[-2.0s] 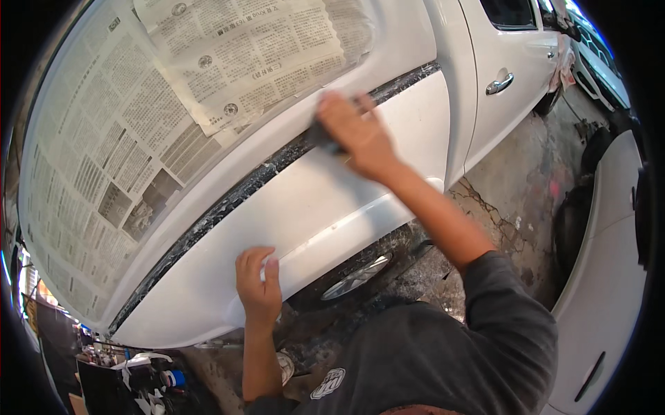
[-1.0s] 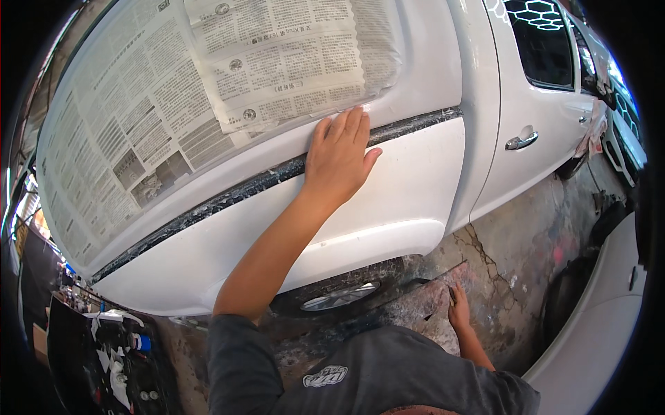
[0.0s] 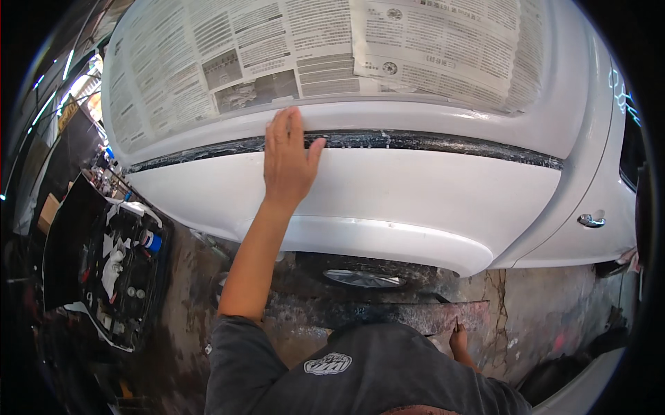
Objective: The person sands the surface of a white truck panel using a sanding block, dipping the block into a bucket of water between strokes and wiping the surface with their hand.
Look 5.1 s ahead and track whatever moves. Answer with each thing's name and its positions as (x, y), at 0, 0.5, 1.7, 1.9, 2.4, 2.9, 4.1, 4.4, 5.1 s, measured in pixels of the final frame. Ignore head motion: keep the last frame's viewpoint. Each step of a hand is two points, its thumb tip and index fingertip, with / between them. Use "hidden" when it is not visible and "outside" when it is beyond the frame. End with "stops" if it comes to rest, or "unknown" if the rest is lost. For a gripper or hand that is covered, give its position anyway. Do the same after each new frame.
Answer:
dark sanding block with yellow edge: (456, 326) (457, 332) (446, 315) (438, 311) (385, 305) (343, 280) (240, 296) (239, 299) (238, 306)
left hand: (320, 143)/(298, 111) (363, 141)/(322, 110) (269, 142)/(238, 125) (221, 142)/(197, 132) (169, 152)/(153, 145) (156, 150)/(147, 146) (240, 302)/(239, 298) (256, 309)/(258, 309) (238, 306)/(240, 303)
right hand: (454, 328)/(454, 324) (454, 335)/(456, 332) (443, 317)/(445, 312) (434, 313)/(438, 308) (378, 303)/(383, 295) (336, 277)/(342, 269) (272, 292)/(280, 288) (314, 301)/(323, 297) (299, 298)/(302, 290)

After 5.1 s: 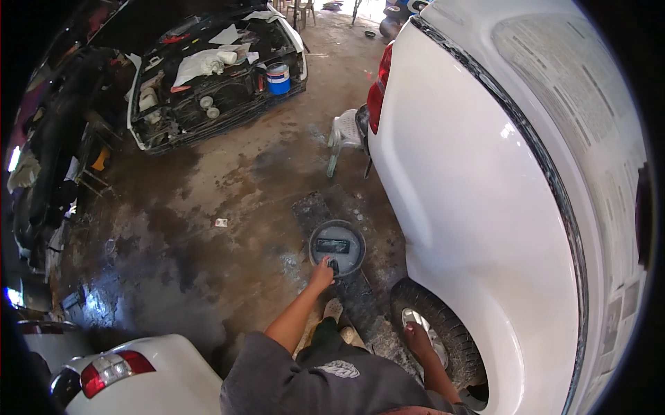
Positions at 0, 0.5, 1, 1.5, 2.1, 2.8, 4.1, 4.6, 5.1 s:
dark sanding block with yellow edge: (332, 267) (362, 271) (347, 260) (344, 256) (337, 260) (352, 260) (336, 414) outside (571, 411)
left hand: (335, 270)/(335, 264) (367, 277)/(365, 269) (341, 273)/(343, 268) (253, 283)/(255, 285) (235, 313)/(237, 316) (219, 268)/(221, 271) (364, 337)/(367, 330) (415, 368)/(420, 364) (425, 368)/(429, 362)
right hand: (405, 333)/(409, 326) (396, 332)/(401, 323) (360, 250)/(348, 246) (341, 248)/(346, 255) (332, 259)/(341, 263) (343, 256)/(352, 261) (330, 411)/(336, 412) outside unknown

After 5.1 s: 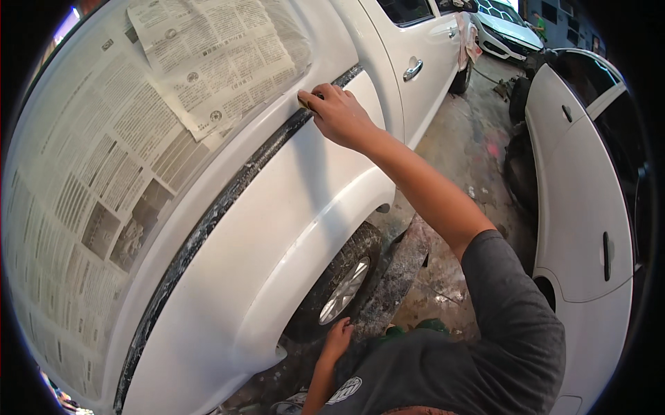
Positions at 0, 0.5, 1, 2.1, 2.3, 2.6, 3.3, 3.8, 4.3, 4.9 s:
dark sanding block with yellow edge: (310, 103) (287, 112) (314, 88) (287, 124) (290, 118) (303, 103) (298, 104) (294, 107) (285, 117) (278, 123)
left hand: (351, 327)/(348, 319) (352, 300)/(348, 294) (336, 262)/(333, 255) (222, 266)/(238, 273) (223, 265)/(239, 271) stops
right hand: (321, 111)/(301, 95) (303, 114)/(286, 101) (318, 98)/(306, 88) (303, 118)/(287, 102) (299, 119)/(285, 104) (303, 113)/(290, 99) (309, 115)/(291, 99) (301, 113)/(282, 106) (295, 119)/(276, 112) (292, 122)/(274, 114)

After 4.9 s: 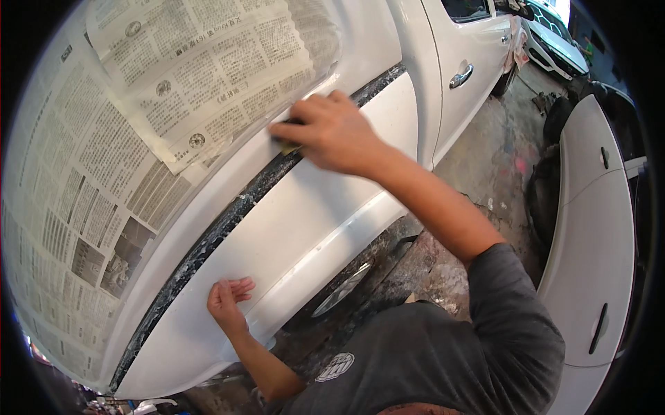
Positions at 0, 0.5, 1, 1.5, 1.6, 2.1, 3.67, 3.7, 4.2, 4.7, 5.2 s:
dark sanding block with yellow edge: (288, 137) (293, 135) (284, 149) (324, 113) (274, 159) (301, 132) (258, 161) (265, 155) (286, 137) (262, 150) (267, 152)
left hand: (220, 279)/(236, 283) (223, 276)/(238, 281) (221, 277)/(236, 282) (224, 276)/(238, 280) (225, 275)/(238, 278) (259, 214)/(249, 190) (265, 196)/(244, 163) (260, 201)/(238, 169) (247, 228)/(229, 193) (250, 225)/(232, 195) (256, 225)/(240, 197)
right hand: (306, 135)/(283, 125) (299, 139)/(281, 128) (305, 144)/(285, 130) (325, 125)/(312, 106) (297, 149)/(280, 133) (310, 139)/(291, 123) (281, 155)/(269, 149) (283, 152)/(268, 145) (294, 148)/(284, 142) (282, 159)/(269, 151) (282, 161)/(263, 149)

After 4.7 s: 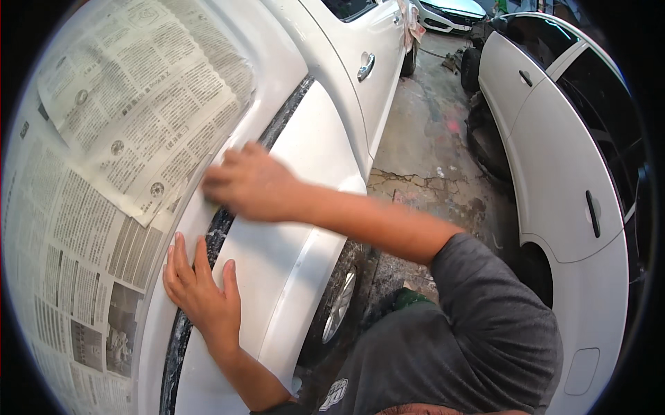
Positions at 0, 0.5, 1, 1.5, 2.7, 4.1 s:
dark sanding block with yellow edge: (213, 189) (217, 189) (229, 174) (202, 206) (265, 120) (217, 213)
right hand: (233, 192)/(219, 188) (234, 193)/(213, 188) (239, 181)/(223, 175) (217, 218)/(208, 212) (273, 128)/(255, 119) (235, 198)/(218, 187)

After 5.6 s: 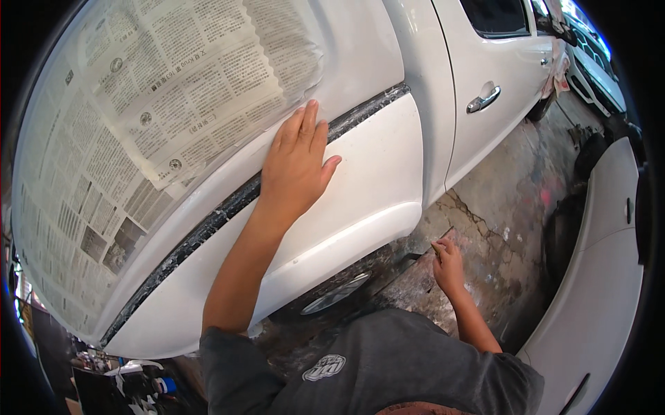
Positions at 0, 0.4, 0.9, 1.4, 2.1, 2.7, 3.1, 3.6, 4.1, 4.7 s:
dark sanding block with yellow edge: (439, 252) (426, 244) (409, 241) (412, 240) (408, 242) (395, 251) (368, 282) (294, 348) (264, 381) (261, 386)
left hand: (336, 158)/(324, 123) (360, 142)/(332, 102) (244, 199)/(215, 178) (182, 249)/(150, 253) (259, 199)/(214, 209) (168, 252)/(155, 264) (183, 274)/(163, 277) (291, 362)/(275, 346) (263, 384)/(263, 382) (259, 388)/(260, 386)
right hand: (437, 259)/(434, 244) (428, 255)/(421, 241) (414, 248)/(404, 236) (417, 247)/(407, 236) (412, 250)/(399, 238) (403, 256)/(389, 248) (374, 284)/(360, 279) (282, 336)/(284, 343) (293, 363)/(302, 358) (248, 383)/(247, 376)

